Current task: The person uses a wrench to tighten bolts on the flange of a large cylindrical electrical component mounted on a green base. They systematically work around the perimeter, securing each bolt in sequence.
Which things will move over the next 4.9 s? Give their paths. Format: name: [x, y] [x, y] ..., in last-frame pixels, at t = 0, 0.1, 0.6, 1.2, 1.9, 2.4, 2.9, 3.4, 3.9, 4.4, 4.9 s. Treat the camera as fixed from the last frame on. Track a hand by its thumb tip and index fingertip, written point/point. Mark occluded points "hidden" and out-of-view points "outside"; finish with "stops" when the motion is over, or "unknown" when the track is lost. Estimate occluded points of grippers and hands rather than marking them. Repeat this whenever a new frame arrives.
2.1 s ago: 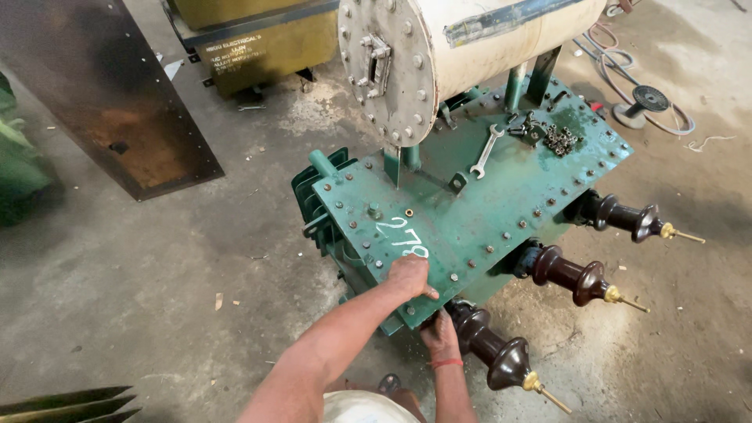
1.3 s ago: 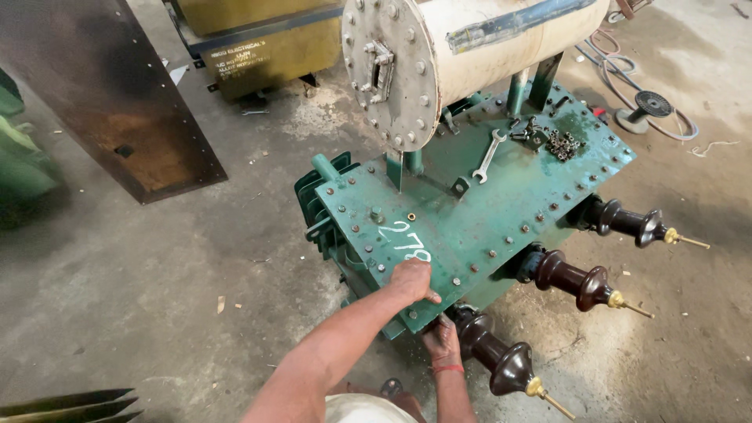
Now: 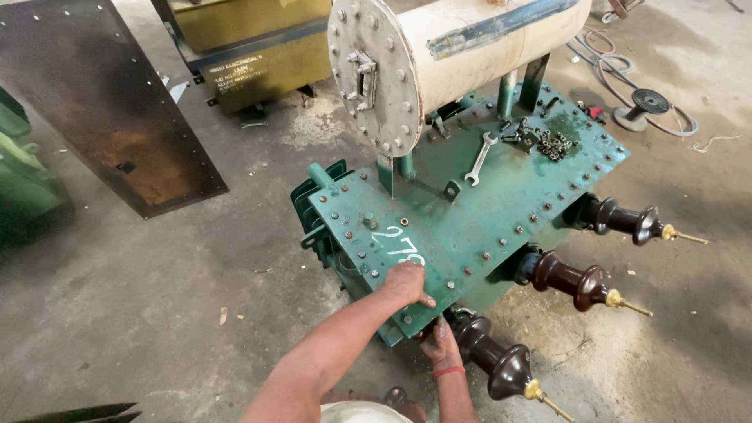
small steel hex nuts: hidden hidden hidden hidden [443, 321] [472, 304] hidden hidden hidden hidden hidden
left hand: [433, 308]/[415, 279] [432, 309]/[415, 279] [432, 305]/[412, 277] [432, 302]/[411, 281] [439, 306]/[441, 307] [458, 274]/[435, 278] [465, 276]/[437, 272] [463, 273]/[432, 266] stops
right hand: [432, 298]/[423, 296] [433, 298]/[424, 297] [427, 302]/[421, 302] [427, 307]/[420, 308] [440, 327]/[440, 317] [472, 284]/[466, 284] [451, 273]/[443, 274] [448, 272]/[447, 272] stops

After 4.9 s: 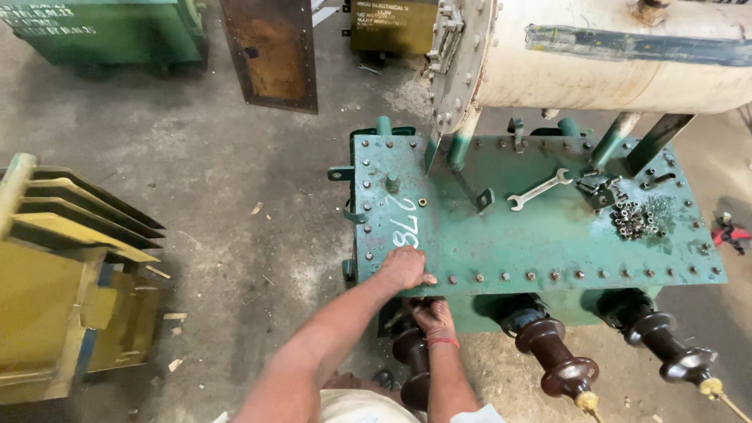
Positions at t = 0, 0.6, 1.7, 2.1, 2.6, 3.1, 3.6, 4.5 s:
left hand: [436, 282]/[416, 261] [436, 285]/[419, 264] [437, 284]/[421, 262] [438, 286]/[423, 263] [441, 286]/[425, 264] [436, 285]/[417, 265] [436, 286]/[416, 267] [440, 303]/[441, 313]
right hand: [432, 278]/[429, 272] [433, 280]/[433, 278] [430, 284]/[426, 274] [428, 281]/[425, 274] [425, 281]/[421, 274] [426, 283]/[419, 279] [424, 283]/[418, 279] [449, 317]/[447, 308]

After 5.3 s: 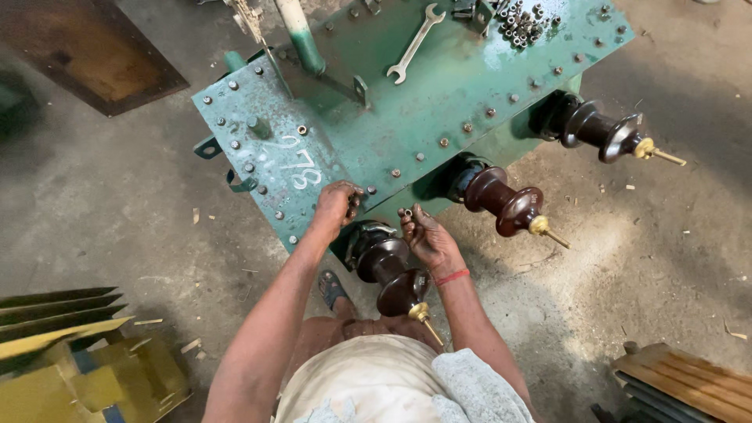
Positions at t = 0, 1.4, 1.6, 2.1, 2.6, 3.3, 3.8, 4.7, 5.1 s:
small steel hex nuts: [405, 214] hidden hidden hidden hidden hidden hidden hidden [391, 202]
left hand: [351, 190]/[360, 193] [379, 188]/[352, 178] [379, 187]/[351, 176] [379, 188]/[353, 174] [378, 191]/[349, 181] [377, 192]/[349, 187] [377, 192]/[350, 184] [378, 193]/[351, 185] [370, 190]/[367, 200]
right hand: [419, 206]/[411, 208] [382, 187]/[378, 185] [387, 190]/[382, 186] [385, 188]/[380, 183] [378, 189]/[372, 186] [380, 195]/[374, 191] [381, 194]/[375, 196] [376, 201]/[366, 204] [390, 197]/[384, 202]

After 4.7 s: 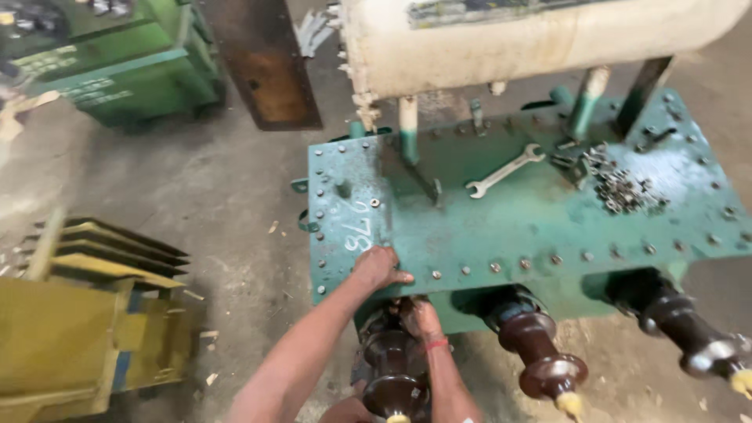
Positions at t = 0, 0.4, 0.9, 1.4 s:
small steel hex nuts: hidden [421, 295] [437, 306] hidden
left hand: [409, 281]/[390, 263] [405, 275]/[399, 282] [425, 298]/[435, 296] [438, 271]/[412, 248]
right hand: [408, 287]/[398, 285] [422, 290]/[414, 292] [441, 306]/[434, 302] [435, 278]/[433, 270]

